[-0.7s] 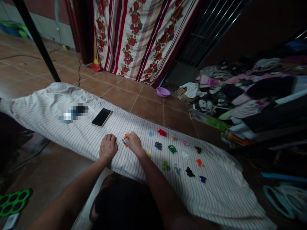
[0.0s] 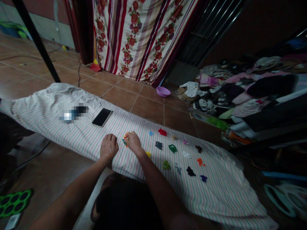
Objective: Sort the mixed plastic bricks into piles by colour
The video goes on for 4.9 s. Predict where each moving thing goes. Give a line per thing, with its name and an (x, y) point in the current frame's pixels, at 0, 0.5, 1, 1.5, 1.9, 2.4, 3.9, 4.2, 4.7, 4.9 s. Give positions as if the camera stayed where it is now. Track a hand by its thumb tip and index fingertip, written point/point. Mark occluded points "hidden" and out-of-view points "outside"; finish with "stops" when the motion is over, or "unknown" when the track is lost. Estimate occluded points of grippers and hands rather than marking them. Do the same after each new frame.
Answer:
small red plastic brick: (127, 135) (132, 137) (152, 135) (160, 135) (165, 135) (165, 135) hidden hidden hidden hidden
right hand: (126, 138)/(125, 138) (130, 138)/(131, 139) (151, 134)/(152, 135) unknown

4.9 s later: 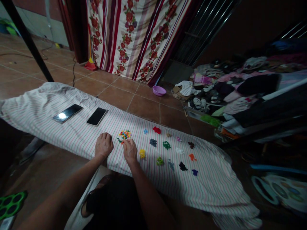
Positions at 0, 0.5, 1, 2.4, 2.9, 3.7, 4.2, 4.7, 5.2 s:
small red plastic brick: hidden (126, 140) (129, 141) hidden (161, 133) (161, 132) hidden hidden hidden
right hand: (125, 144)/(121, 142) (125, 142)/(123, 141) (129, 141)/(128, 141) unknown

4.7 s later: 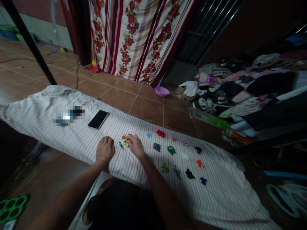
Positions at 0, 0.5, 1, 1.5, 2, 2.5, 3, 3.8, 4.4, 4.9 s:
small red plastic brick: hidden hidden hidden (126, 135) (134, 137) (160, 136) (162, 136) (160, 136) (166, 138) hidden
right hand: (129, 140)/(125, 138) (126, 136)/(122, 137) (124, 136)/(122, 136) (125, 138)/(123, 136) (134, 137)/(132, 137) (158, 137)/(157, 135) (161, 137)/(160, 135) (163, 142)/(158, 137) (166, 140)/(164, 137) (146, 139)/(142, 137)

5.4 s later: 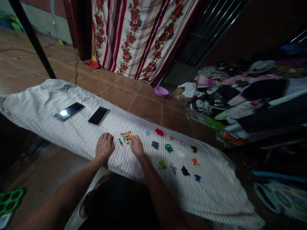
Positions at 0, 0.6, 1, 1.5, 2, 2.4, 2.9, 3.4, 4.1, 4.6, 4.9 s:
right hand: (131, 140)/(127, 138) (131, 140)/(126, 136) (132, 140)/(126, 134) (132, 139)/(128, 133) (131, 139)/(127, 132) (129, 140)/(123, 134) (129, 143)/(125, 137) (132, 143)/(129, 140) stops

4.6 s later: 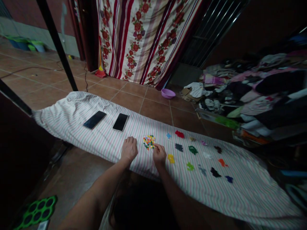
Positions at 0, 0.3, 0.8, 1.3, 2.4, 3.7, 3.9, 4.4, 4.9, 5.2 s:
left hand: (135, 144)/(135, 144) (135, 144)/(136, 144) (135, 145)/(136, 144) (138, 145)/(137, 144) (141, 140)/(142, 138) (146, 140)/(148, 139) (146, 139)/(148, 137) (146, 140)/(149, 138) (146, 140)/(147, 138) (144, 139)/(147, 138)
right hand: (156, 148)/(153, 145) (156, 147)/(153, 146) (156, 148)/(153, 145) (158, 147)/(154, 143) (157, 148)/(155, 143) (158, 143)/(152, 138) (159, 141)/(153, 136) (155, 141)/(149, 136) (155, 142)/(151, 139) (157, 142)/(152, 139)

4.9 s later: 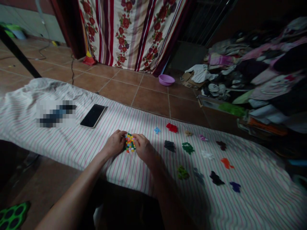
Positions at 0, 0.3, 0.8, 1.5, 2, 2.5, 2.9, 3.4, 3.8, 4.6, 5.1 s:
small white plastic brick: hidden hidden hidden hidden hidden (134, 145) (135, 142) (135, 140) (150, 138) (214, 156) (209, 155)
left hand: (123, 137)/(127, 134) (121, 136)/(126, 134) (128, 155)/(133, 158) (128, 145)/(128, 147) (118, 138)/(121, 138) (122, 140)/(123, 139) (122, 134)/(124, 133) (175, 195)/(177, 186) (175, 196)/(182, 195) (121, 134)/(122, 133) (122, 134)/(122, 133)
right hand: (136, 140)/(131, 136) (138, 139)/(132, 136) (141, 143)/(135, 141) (135, 153)/(134, 153) (134, 155)/(133, 156) (136, 147)/(133, 148) (136, 144)/(133, 143) (137, 142)/(133, 142) (152, 140)/(149, 137) (220, 161)/(214, 154) (214, 161)/(209, 153)

